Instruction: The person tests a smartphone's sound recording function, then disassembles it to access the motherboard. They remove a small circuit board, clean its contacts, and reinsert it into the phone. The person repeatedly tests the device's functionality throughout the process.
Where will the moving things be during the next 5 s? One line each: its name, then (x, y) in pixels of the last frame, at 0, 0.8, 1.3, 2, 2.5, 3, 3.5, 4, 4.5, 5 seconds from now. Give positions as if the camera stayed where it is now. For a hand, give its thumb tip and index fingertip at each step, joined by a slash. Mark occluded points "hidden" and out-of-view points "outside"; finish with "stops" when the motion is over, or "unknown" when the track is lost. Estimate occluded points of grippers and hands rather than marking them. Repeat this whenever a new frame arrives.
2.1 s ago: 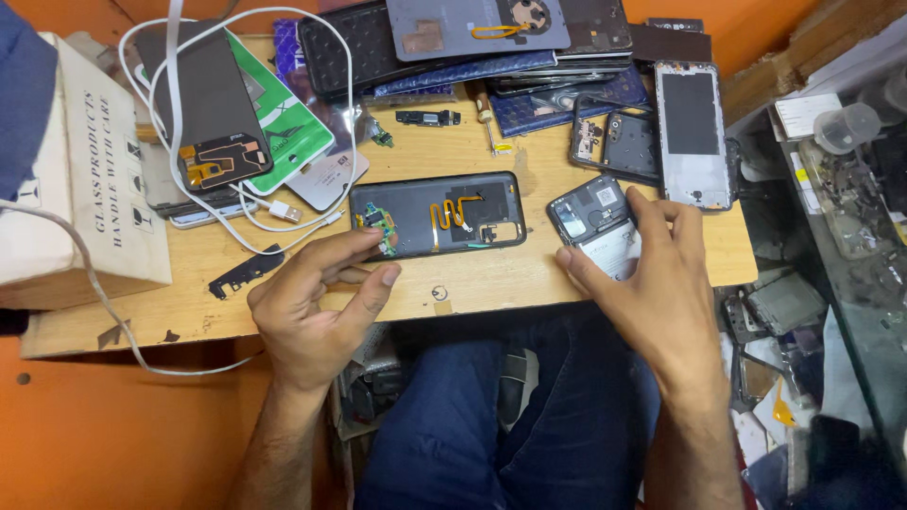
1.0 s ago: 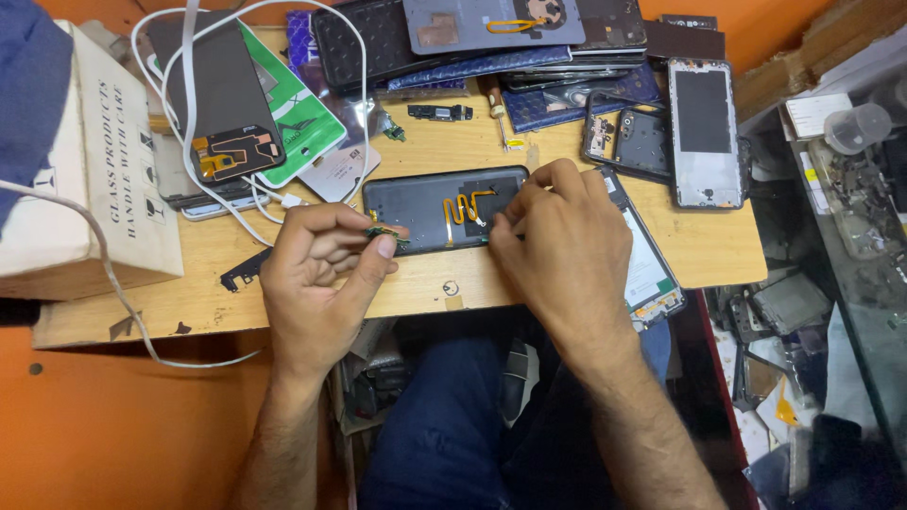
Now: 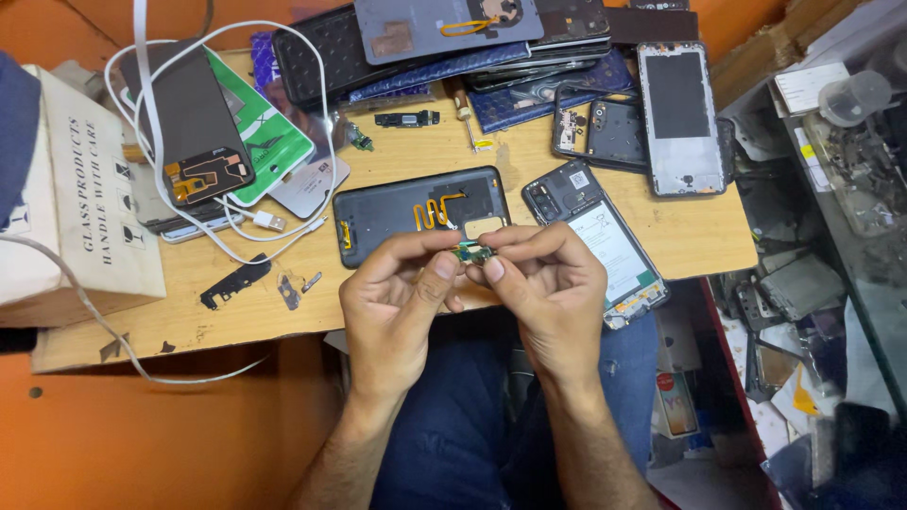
small green circuit board: (472, 254) (468, 256) (469, 254) (472, 256) (472, 255) (479, 260) (479, 266) (478, 272) (478, 272) (497, 262)
left hand: (450, 262)/(451, 236) (455, 269)/(448, 254) (453, 268)/(447, 253) (454, 271)/(448, 257) (456, 272)/(447, 257) (466, 280)/(458, 261) (460, 281)/(462, 264) (458, 275)/(458, 262) (461, 273)/(461, 260) (484, 283)/(476, 266)
right hand: (495, 260)/(507, 252) (492, 276)/(516, 255) (497, 271)/(513, 254) (499, 269)/(518, 253) (497, 270)/(518, 255) (492, 277)/(513, 250) (489, 283)/(500, 253) (488, 285)/(501, 249) (491, 284)/(494, 258) (507, 277)/(517, 254)

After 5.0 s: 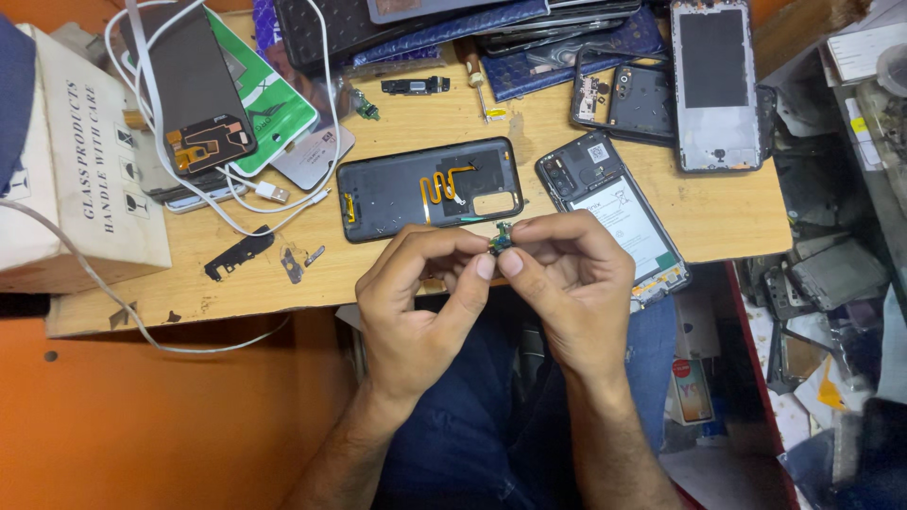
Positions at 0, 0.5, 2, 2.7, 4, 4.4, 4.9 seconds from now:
small green circuit board: (500, 239) (507, 248) (501, 259) (505, 274) (538, 311) (538, 318) (535, 320)
left hand: (485, 262)/(477, 244) (492, 272)/(481, 251) (481, 270)/(477, 261) (492, 278)/(477, 264) (519, 326)/(527, 319) (511, 310)/(497, 290) (513, 324)/(507, 304)
right hand: (511, 256)/(523, 231) (508, 270)/(518, 236) (503, 278)/(514, 250) (506, 295)/(521, 266) (526, 317)/(544, 296) (517, 315)/(535, 297) (506, 317)/(529, 297)

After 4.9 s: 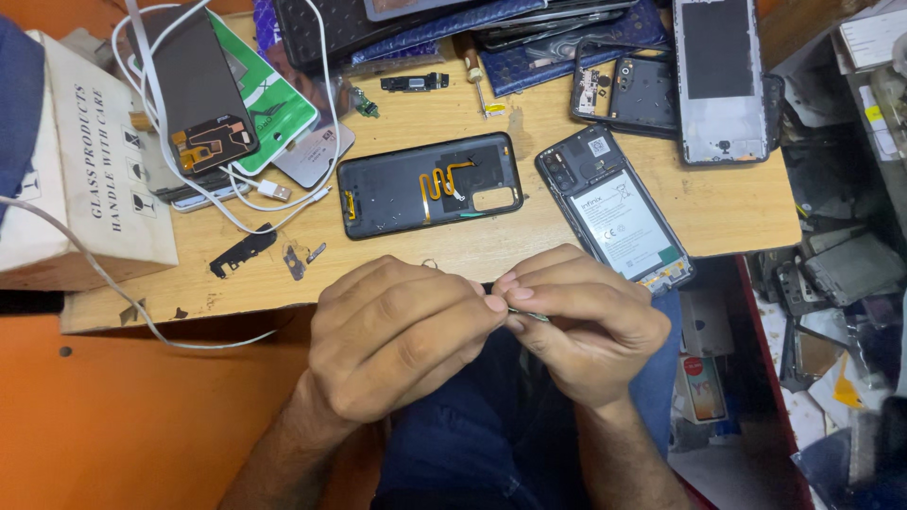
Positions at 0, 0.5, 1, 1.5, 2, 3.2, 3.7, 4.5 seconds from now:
small green circuit board: (524, 313) (502, 321) (508, 320) (512, 317) (514, 317) (518, 311) (528, 309) (524, 304)
left hand: (502, 317)/(492, 297) (494, 326)/(471, 311) (502, 323)/(483, 309) (500, 318)/(487, 302) (495, 320)/(490, 304) (509, 315)/(495, 298) (512, 318)/(504, 290) (515, 311)/(506, 288)

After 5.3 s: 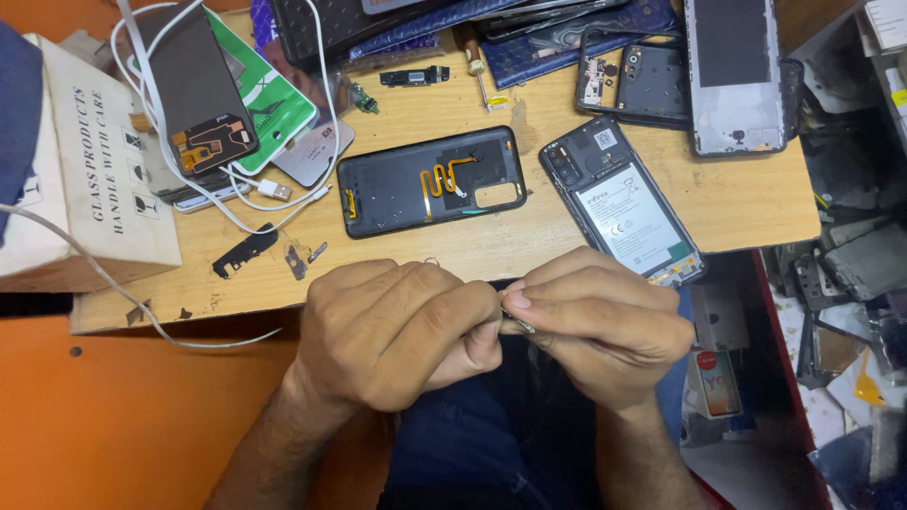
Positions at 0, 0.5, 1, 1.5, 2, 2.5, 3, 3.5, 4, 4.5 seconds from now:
small green circuit board: (517, 320) (512, 320) (517, 308) (525, 295) (531, 289) (528, 284) (528, 287) (528, 289) (532, 287) (563, 268)
left hand: (500, 308)/(479, 293) (504, 304)/(476, 286) (514, 303)/(484, 284) (507, 294)/(479, 284) (507, 288)/(502, 266) (517, 286)/(496, 260) (526, 280)/(491, 259) (533, 275)/(496, 258) (532, 292)/(494, 267) (477, 308)/(452, 307)
right hand: (506, 320)/(521, 293) (500, 325)/(511, 296) (508, 319)/(520, 288) (516, 309)/(530, 281) (516, 299)/(533, 271) (516, 291)/(533, 265) (519, 297)/(534, 274) (522, 298)/(535, 279) (527, 303)/(538, 281) (566, 278)/(573, 268)

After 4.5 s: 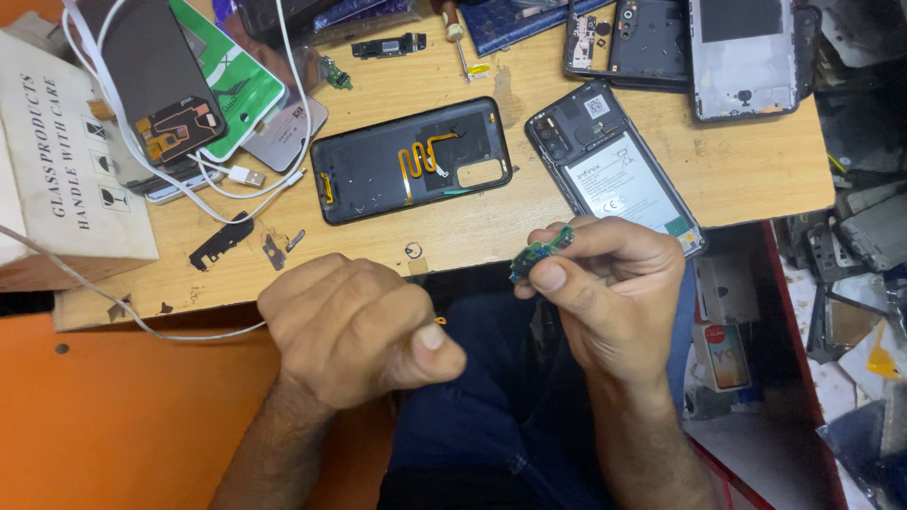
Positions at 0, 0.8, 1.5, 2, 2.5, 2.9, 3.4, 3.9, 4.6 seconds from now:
small green circuit board: (540, 254) (504, 240) (482, 237) (521, 213) (435, 270) (425, 289) (332, 216) (313, 180) (381, 173)
left hand: (440, 303)/(415, 302) (474, 264)/(464, 239) (458, 252)/(448, 244) (473, 343)/(452, 329) (432, 299)/(436, 288) (422, 312)/(415, 295) (329, 247)/(328, 227) (302, 203)/(316, 197) (363, 201)/(374, 189)
right hand: (543, 264)/(551, 254) (514, 254)/(517, 224) (493, 261)/(497, 214) (526, 235)/(528, 199) (451, 275)/(451, 259) (443, 297)/(438, 266) (436, 143)/(434, 122) (409, 128)/(424, 123) (423, 183)/(418, 173)

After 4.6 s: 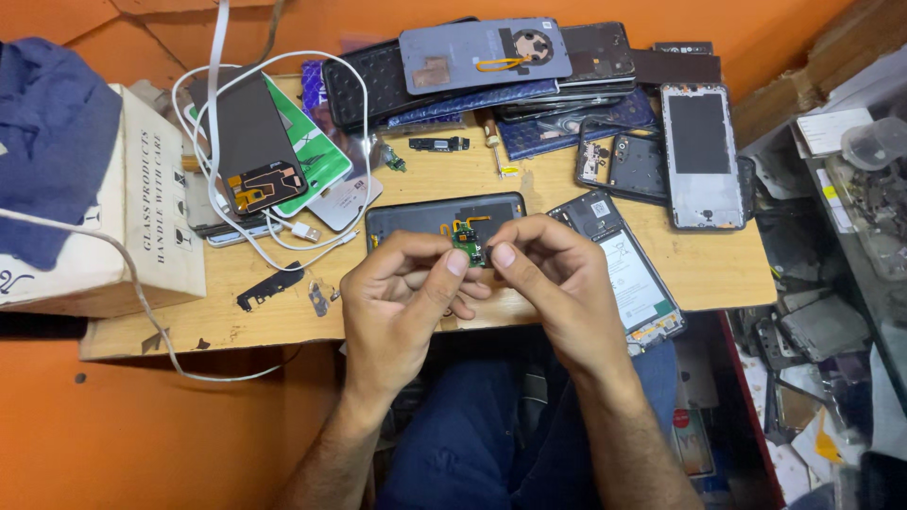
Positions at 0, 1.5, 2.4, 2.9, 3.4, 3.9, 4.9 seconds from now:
small green circuit board: (469, 244) (479, 257) (479, 293) (474, 289) (465, 305) (459, 310) (724, 392)
opened smartphone with white battery: (619, 269) (619, 269) (619, 269) (619, 269) (619, 269) (619, 269) (671, 302)
left hand: (458, 263)/(462, 255) (466, 273)/(466, 258) (475, 324)/(478, 318) (459, 307)/(446, 268) (446, 306)/(445, 289) (449, 318)/(436, 300) (644, 342)/(719, 282)
right hand: (500, 253)/(493, 246) (487, 273)/(495, 252) (495, 302)/(491, 255) (487, 303)/(509, 247) (470, 311)/(503, 272) (461, 310)/(487, 285) (726, 411)/(746, 398)

